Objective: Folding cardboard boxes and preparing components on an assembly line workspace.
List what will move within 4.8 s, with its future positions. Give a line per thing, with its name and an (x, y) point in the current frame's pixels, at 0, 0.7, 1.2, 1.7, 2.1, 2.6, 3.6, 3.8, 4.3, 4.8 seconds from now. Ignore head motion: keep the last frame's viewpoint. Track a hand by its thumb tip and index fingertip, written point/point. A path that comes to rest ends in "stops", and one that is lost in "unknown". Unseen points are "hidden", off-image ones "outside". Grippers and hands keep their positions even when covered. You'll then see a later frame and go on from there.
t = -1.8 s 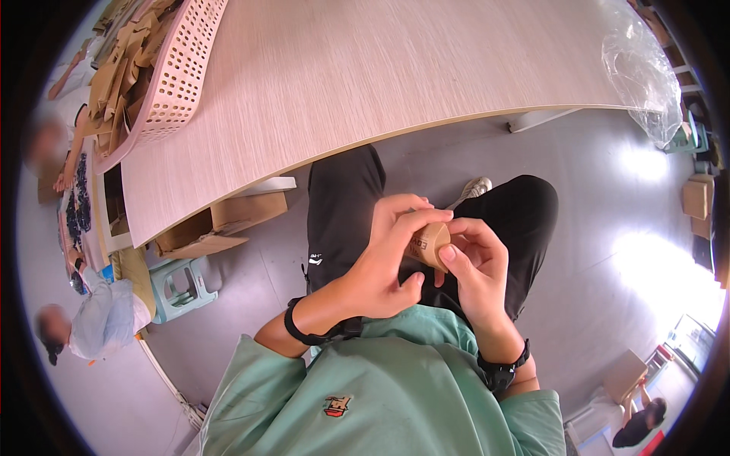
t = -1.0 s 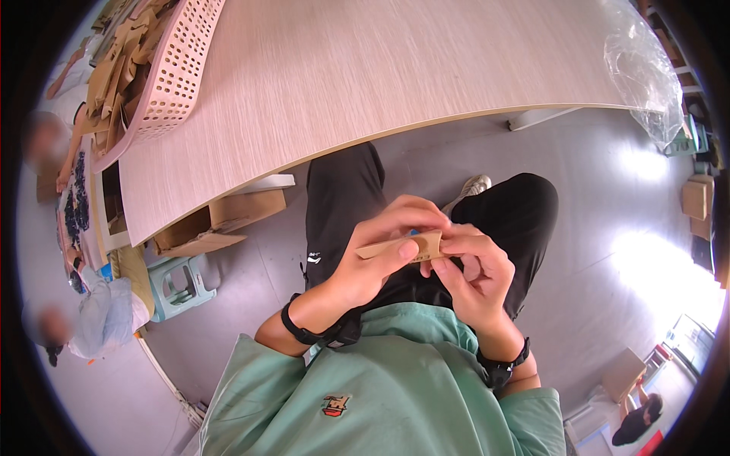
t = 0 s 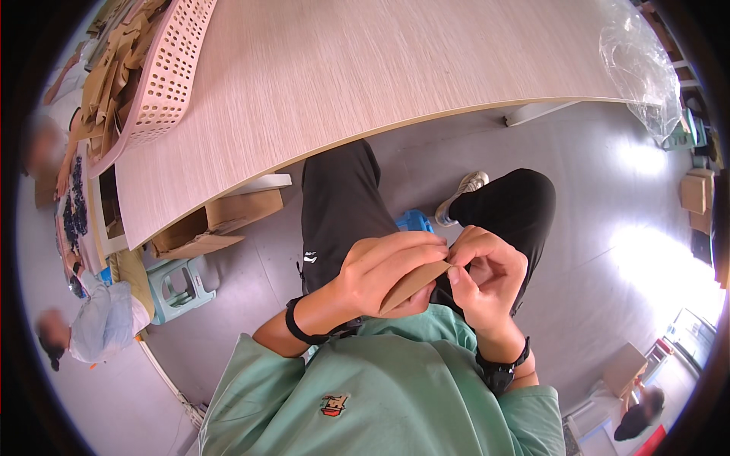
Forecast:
small brown cardboard pillow box: (415, 284) (392, 251) (357, 245) (419, 203) outside outside hidden hidden hidden hidden
small brown cardboard pillow box: hidden hidden hidden hidden hidden hidden (111, 146) (179, 165) (239, 186) (435, 217)
bundled dark blue earphones: hidden hidden hidden hidden hidden hidden outside outside (532, 2) (465, 258)
left hand: (425, 263)/(439, 250) (409, 252)/(420, 224) (376, 253)/(381, 207) (359, 272)/(324, 141) (141, 95)/(140, 59) (156, 81)/(160, 46) (117, 169)/(112, 158) (175, 184)/(175, 174) (238, 205)/(232, 182) (398, 236)/(427, 192)
right hand: (444, 268)/(452, 262) (434, 249)/(440, 249) (398, 263)/(395, 226) (430, 205)/(415, 156) outside outside outside outside outside (466, 197)/(439, 195)

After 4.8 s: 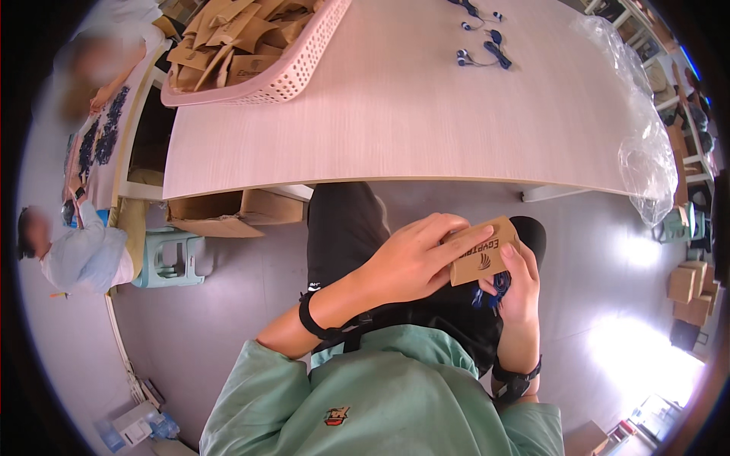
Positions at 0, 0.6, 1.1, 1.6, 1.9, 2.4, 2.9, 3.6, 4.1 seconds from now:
small brown cardboard pillow box: (484, 251) (453, 244) (437, 258) (434, 256) (431, 248) (425, 247) (432, 249) (439, 267) (440, 262)
bundled dark blue earphones: (496, 287) (495, 282) (464, 262) (456, 261) (453, 243) (452, 246) (463, 247) (469, 259) (472, 254)
left hand: (450, 261)/(491, 229) (463, 251)/(470, 237) (456, 271)/(464, 250) (455, 263)/(464, 250) (453, 245)/(459, 235) (448, 236)/(454, 232) (450, 250)/(452, 243) (455, 270)/(462, 254) (461, 268)/(464, 255)
right hand: (508, 241)/(485, 237) (511, 271)/(483, 254) (478, 262)/(473, 251) (473, 259)/(457, 256) (439, 274)/(462, 263) (456, 269)/(465, 257) (463, 259)/(476, 255) (458, 262)/(455, 238) (467, 254)/(448, 240)

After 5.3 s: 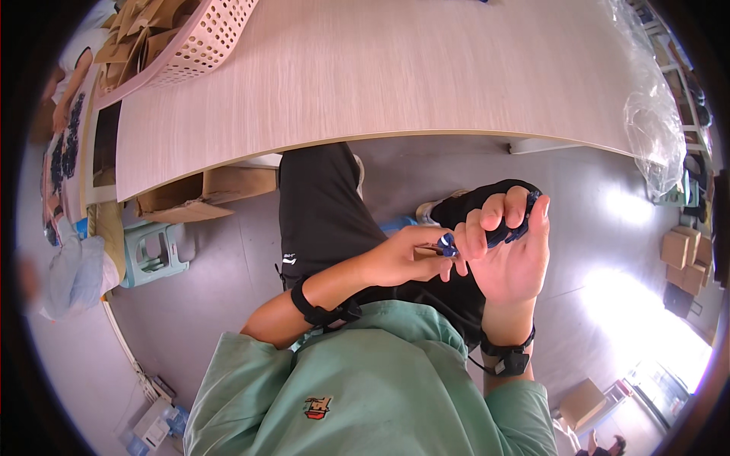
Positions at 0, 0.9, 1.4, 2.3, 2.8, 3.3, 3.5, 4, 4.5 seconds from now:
small brown cardboard pillow box: (427, 251) (415, 262) (414, 256) (421, 250) (418, 257) (419, 264) (422, 257) (437, 277) (433, 268)
bundled dark blue earphones: (502, 231) (501, 224) (498, 219) (477, 237) (463, 254) (464, 257) (478, 249) (492, 247) (474, 271)
left hand: (448, 265)/(462, 254) (438, 240)/(435, 234) (426, 235)/(445, 237) (419, 246)/(448, 205) (431, 265)/(455, 204) (433, 274)/(455, 222) (427, 272)/(441, 251) (451, 295)/(452, 285) (453, 288)/(461, 270)
right hand: (549, 197)/(514, 222) (544, 203)/(498, 210) (536, 198)/(491, 199) (472, 230)/(447, 219) (443, 251)/(433, 239) (444, 254)/(432, 242) (461, 247)/(447, 240) (507, 249)/(470, 232) (475, 284)/(443, 259)

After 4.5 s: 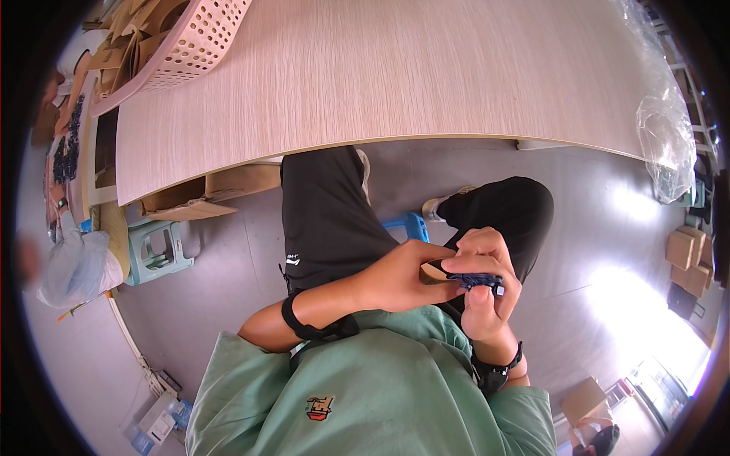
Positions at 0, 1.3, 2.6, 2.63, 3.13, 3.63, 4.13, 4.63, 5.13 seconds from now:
small brown cardboard pillow box: (437, 272) (436, 250) (413, 67) (414, 66) (420, 81) (418, 87) (427, 94) (429, 82) (427, 43)
bundled dark blue earphones: (479, 280) (435, 250) (415, 64) (416, 63) hidden hidden hidden hidden hidden
left hand: (458, 294)/(466, 274) (449, 276)/(465, 245) (456, 88)/(465, 73) (456, 90)/(464, 75) (453, 104)/(465, 93) (455, 115)/(463, 95) (449, 125)/(465, 96) (451, 104)/(471, 89) (431, 63)/(428, 11)
right hand: (479, 295)/(447, 266) (440, 264)/(440, 223) (458, 75)/(455, 62) (459, 74)/(456, 62) (433, 90)/(406, 59) (432, 99)/(417, 72) (421, 111)/(435, 84) (434, 85)/(459, 80) (423, 72)/(440, 31)

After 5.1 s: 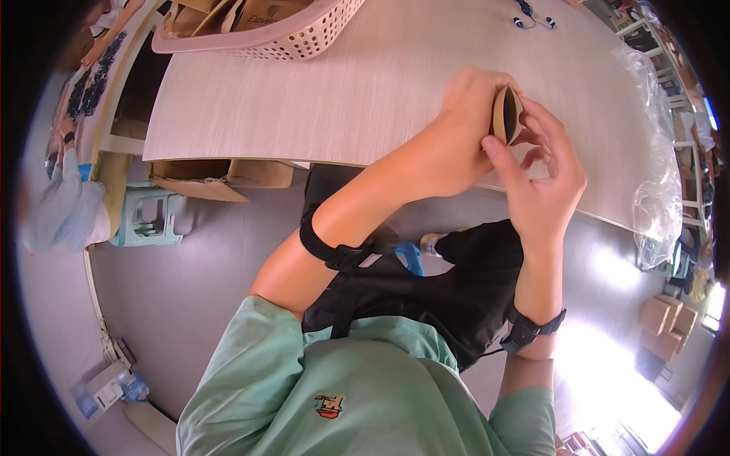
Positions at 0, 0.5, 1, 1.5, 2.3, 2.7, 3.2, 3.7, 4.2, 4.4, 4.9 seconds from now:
small brown cardboard pillow box: (506, 115) (508, 106) (508, 106) (507, 111) (513, 272) (483, 275) (475, 288) (457, 292) (468, 281) (455, 268) (439, 266)
left hand: (500, 129)/(514, 89) (504, 123)/(506, 89) (491, 102)/(513, 89) (485, 107)/(510, 100) (489, 282)/(507, 257) (463, 281)/(472, 284) (452, 281)/(458, 284) (429, 283)/(433, 278) (451, 324)/(480, 260) (448, 280)/(471, 249) (448, 243)/(480, 254)
right hand: (500, 138)/(523, 112) (514, 109)/(516, 96) (514, 102)/(506, 90) (521, 116)/(500, 97) (465, 282)/(476, 233) (447, 284)/(459, 235) (446, 296)/(446, 251) (451, 322)/(428, 281) (497, 268)/(493, 254) (486, 272)/(486, 274) (467, 260)/(474, 213)

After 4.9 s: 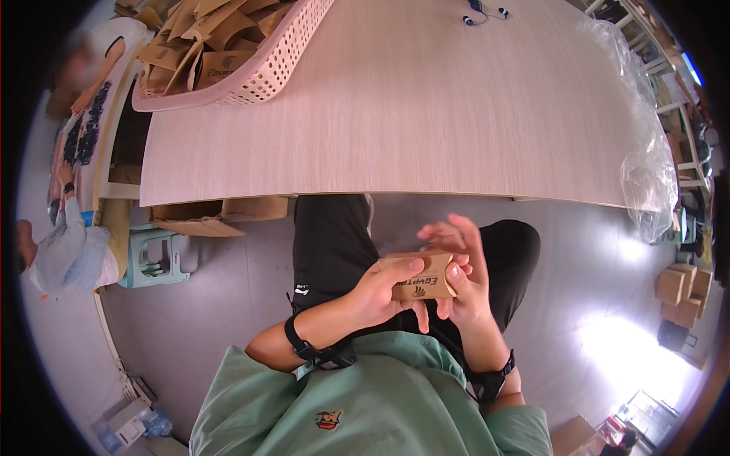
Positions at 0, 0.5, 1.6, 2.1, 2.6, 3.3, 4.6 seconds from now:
small brown cardboard pillow box: (419, 277) (434, 283) (420, 283) (446, 285) (452, 302) (434, 302) outside
left hand: (421, 254)/(460, 260) (435, 282)/(447, 253) (433, 295)/(434, 239) (452, 293)/(473, 258) (444, 311)/(459, 286) (436, 316)/(459, 288) outside
right hand: (445, 267)/(450, 220) (457, 265)/(458, 260) (419, 293)/(430, 251) (480, 296)/(478, 274) (471, 295)/(473, 289) (465, 290)/(472, 284) (522, 187)/(530, 178)

